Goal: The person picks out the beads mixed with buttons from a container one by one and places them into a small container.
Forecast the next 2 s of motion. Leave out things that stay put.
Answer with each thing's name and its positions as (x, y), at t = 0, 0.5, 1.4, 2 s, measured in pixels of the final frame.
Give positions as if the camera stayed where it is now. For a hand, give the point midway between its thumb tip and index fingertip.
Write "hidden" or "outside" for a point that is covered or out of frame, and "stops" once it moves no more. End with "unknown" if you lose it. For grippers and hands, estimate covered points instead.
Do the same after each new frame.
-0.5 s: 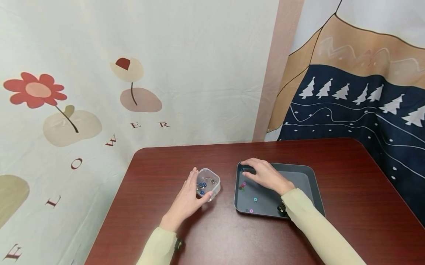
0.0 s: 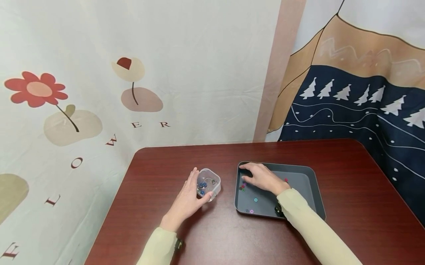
small blue bead: (242, 171) (242, 176) (242, 172) (229, 171)
right hand: (235, 173) (235, 176) (237, 174) (222, 175)

